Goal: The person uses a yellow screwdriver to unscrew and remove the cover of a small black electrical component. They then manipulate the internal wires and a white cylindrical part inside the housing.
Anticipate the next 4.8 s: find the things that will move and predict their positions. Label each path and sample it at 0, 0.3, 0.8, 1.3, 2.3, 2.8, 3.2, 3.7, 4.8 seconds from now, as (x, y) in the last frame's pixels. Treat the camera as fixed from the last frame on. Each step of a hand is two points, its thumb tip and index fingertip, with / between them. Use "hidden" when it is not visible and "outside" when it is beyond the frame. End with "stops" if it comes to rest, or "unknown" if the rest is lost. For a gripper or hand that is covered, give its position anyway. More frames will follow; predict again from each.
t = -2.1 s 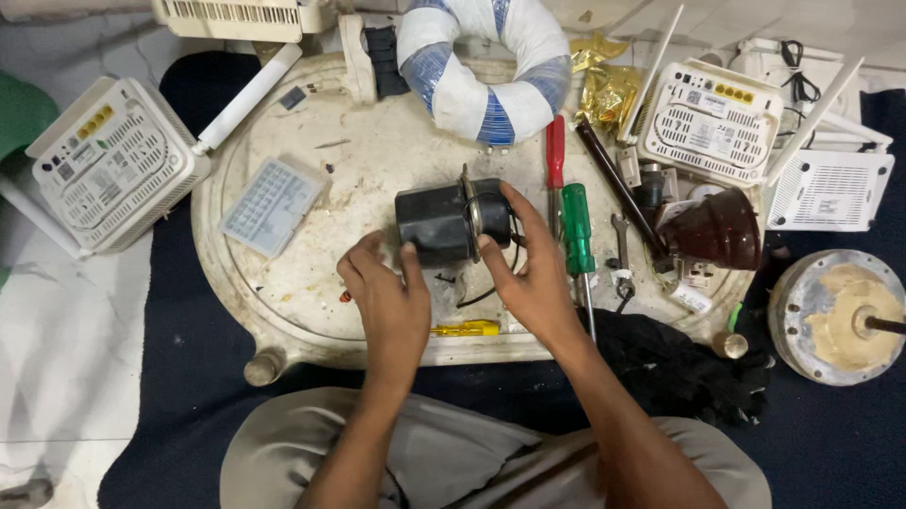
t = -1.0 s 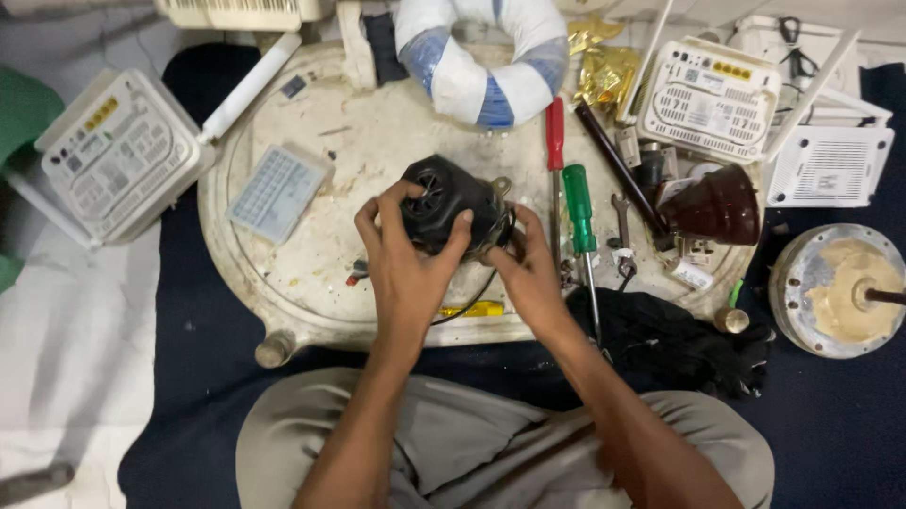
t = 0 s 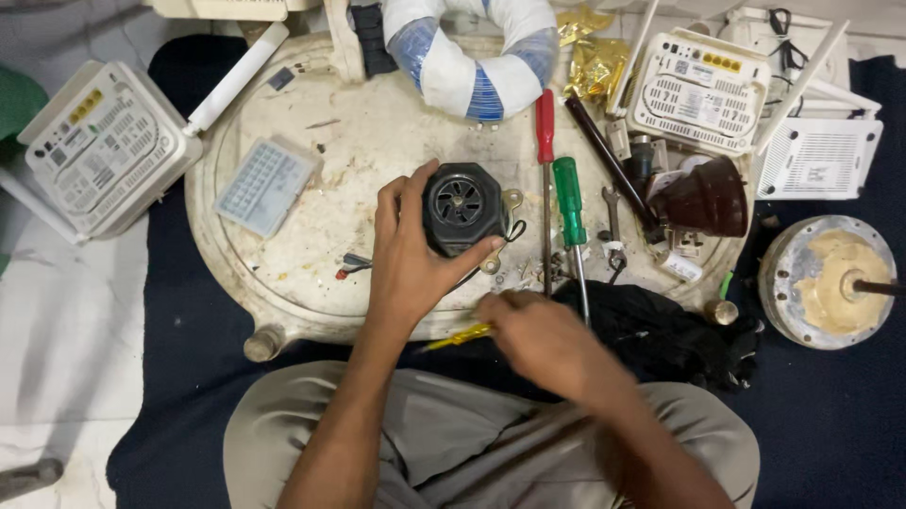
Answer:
small black motor with vented cover: (464, 211) (464, 211) (490, 239) (495, 240) (488, 225) (489, 225) (491, 227) (485, 223) (498, 226)
yellow screwdriver: (464, 335) (554, 269) (569, 222) (534, 223) (529, 212) (542, 198) (537, 184) (512, 181) (480, 177)
left hand: (496, 246)/(430, 167) (495, 249)/(430, 162) (501, 275)/(462, 194) (498, 280)/(474, 193) (507, 268)/(463, 175) (508, 271)/(464, 175) (508, 271)/(467, 178) (518, 275)/(466, 167) (492, 210)/(485, 181)
right hand: (506, 336)/(493, 319) (578, 267)/(566, 236) (573, 216)/(570, 187) (538, 233)/(530, 204) (553, 215)/(544, 178) (560, 200)/(559, 154) (535, 193)/(536, 149) (502, 210)/(493, 190) (475, 237)/(524, 165)

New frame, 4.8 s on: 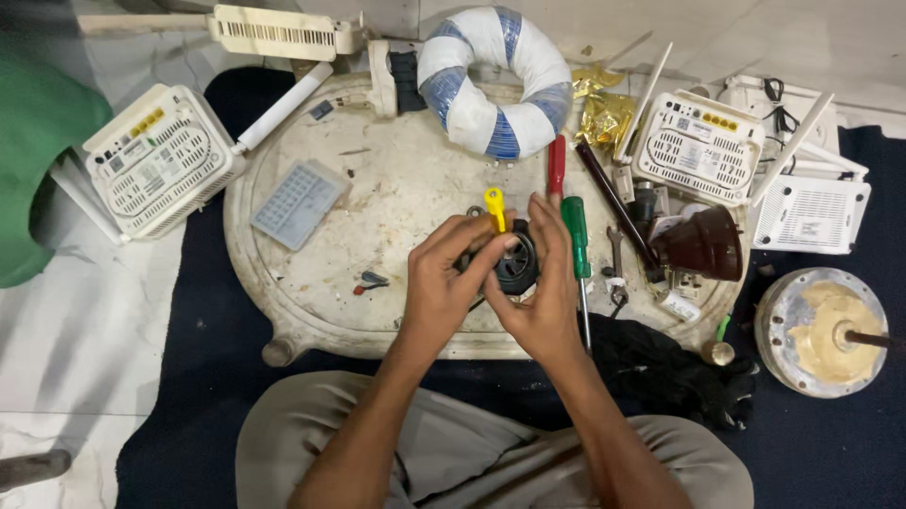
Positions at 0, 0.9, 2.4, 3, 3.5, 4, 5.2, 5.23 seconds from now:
small black motor with vented cover: (510, 260) (497, 264) (489, 272) stops
yellow screwdriver: (498, 216) (522, 246) (486, 234) (469, 225) (482, 218) (474, 223) (495, 228) (496, 229)
left hand: (505, 245)/(500, 218) (517, 263)/(505, 233) (507, 251)/(491, 213) (487, 246)/(489, 204) (481, 243)/(475, 182) (482, 231)/(475, 196) (502, 245)/(506, 195) (505, 246)/(506, 195)
right hand: (487, 269)/(537, 206) (476, 281)/(497, 238) (465, 287)/(476, 241) (462, 285)/(473, 241) (464, 283)/(480, 234) (459, 285)/(477, 234) (468, 287)/(485, 236) (468, 286)/(484, 236)

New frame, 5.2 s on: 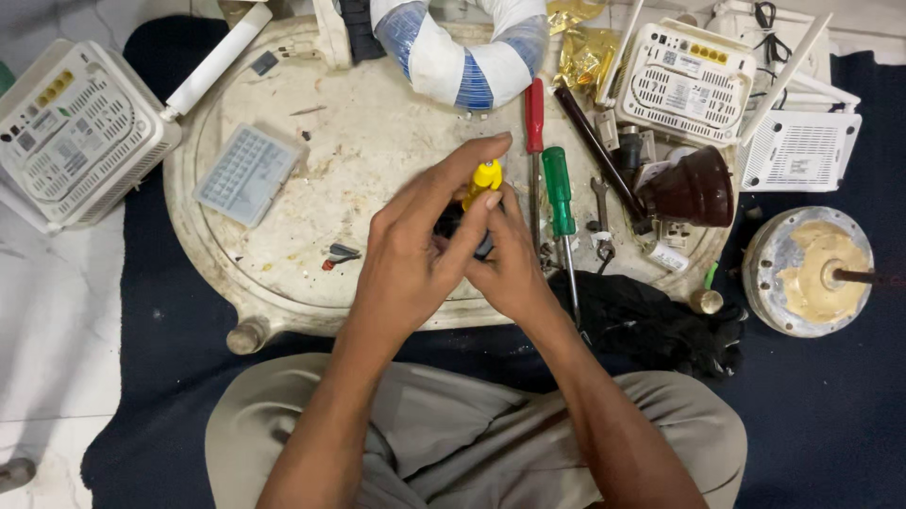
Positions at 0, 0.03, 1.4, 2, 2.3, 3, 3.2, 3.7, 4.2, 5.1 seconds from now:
yellow screwdriver: (481, 185) (482, 186) (463, 178) (473, 175) (489, 198) (476, 177) (477, 172) (471, 174) (483, 187) (469, 176)
left hand: (489, 204)/(492, 145) (492, 205)/(492, 145) (484, 186)/(471, 135) (481, 196)/(480, 138) (508, 212)/(508, 156) (482, 196)/(487, 135) (486, 195)/(489, 127) (481, 189)/(476, 124) (485, 208)/(461, 130) (478, 209)/(473, 162)

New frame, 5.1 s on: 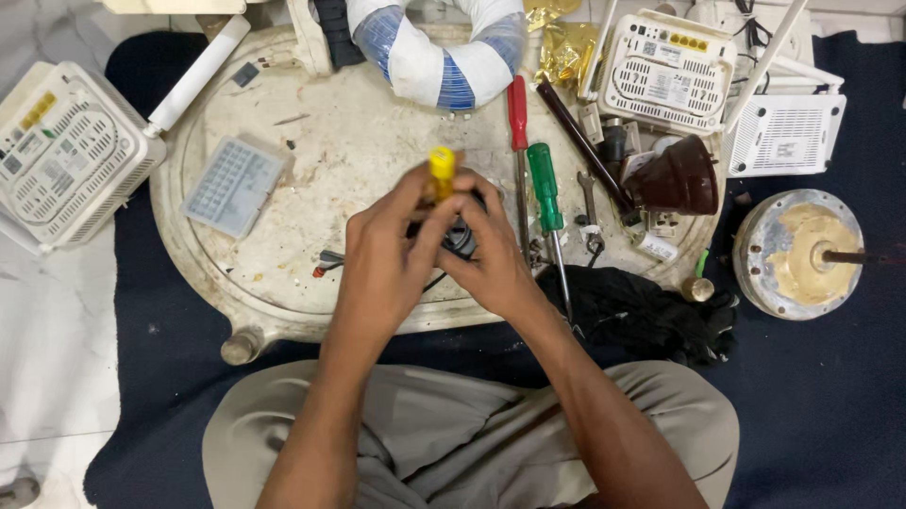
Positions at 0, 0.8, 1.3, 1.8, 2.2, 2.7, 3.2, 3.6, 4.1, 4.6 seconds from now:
yellow screwdriver: (442, 175) (461, 171) (435, 158) (418, 158) (437, 172) (442, 154) (455, 158) (456, 174) (451, 186) (440, 169)
left hand: (453, 207)/(446, 160) (460, 205)/(453, 166) (441, 200)/(441, 168) (437, 197)/(428, 176) (454, 207)/(446, 182) (448, 198)/(445, 162) (451, 201)/(447, 164) (455, 201)/(447, 174) (471, 204)/(451, 182) (445, 206)/(453, 172)

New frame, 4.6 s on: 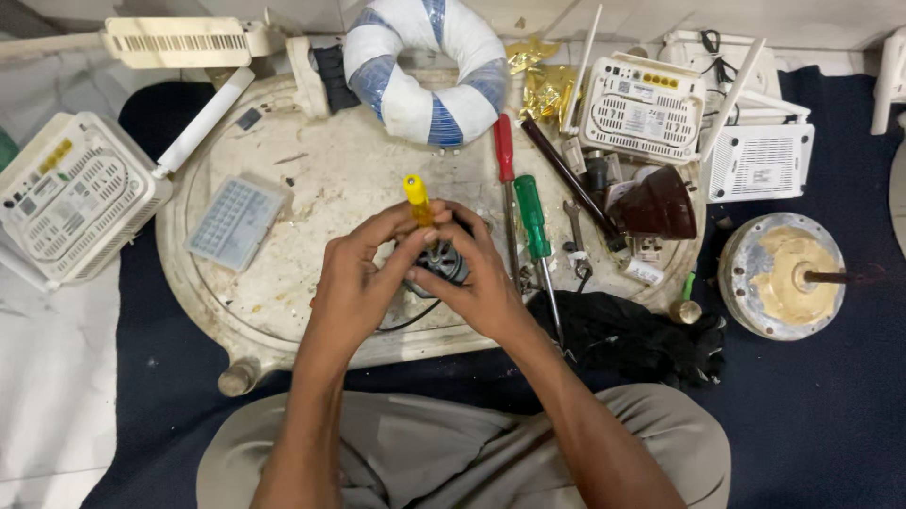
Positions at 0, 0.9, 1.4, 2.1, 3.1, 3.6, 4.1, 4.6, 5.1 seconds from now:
yellow screwdriver: (420, 205) (436, 211) (415, 199) (419, 200) (412, 201) (408, 204) (410, 202) (405, 196) (399, 204)
left hand: (426, 238)/(433, 208) (444, 240)/(432, 213) (424, 228)/(427, 195) (428, 236)/(429, 202) (438, 227)/(417, 204) (426, 238)/(429, 207) (423, 234)/(417, 204) (419, 224)/(408, 194) (428, 230)/(410, 201)

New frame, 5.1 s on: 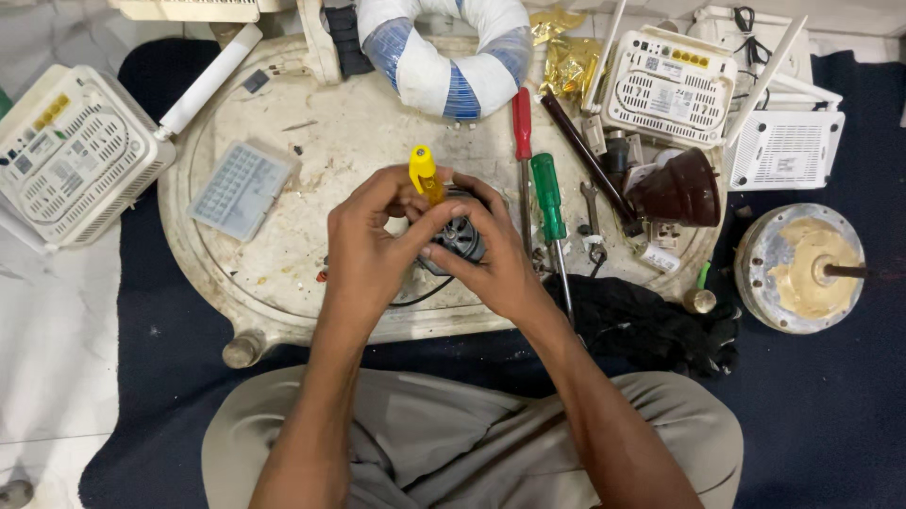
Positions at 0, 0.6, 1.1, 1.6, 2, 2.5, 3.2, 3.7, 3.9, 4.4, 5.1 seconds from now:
yellow screwdriver: (426, 177) (439, 173) (450, 183) (431, 179) (445, 170) (434, 173) (434, 182) (436, 175) (430, 168) (429, 166) (449, 170)

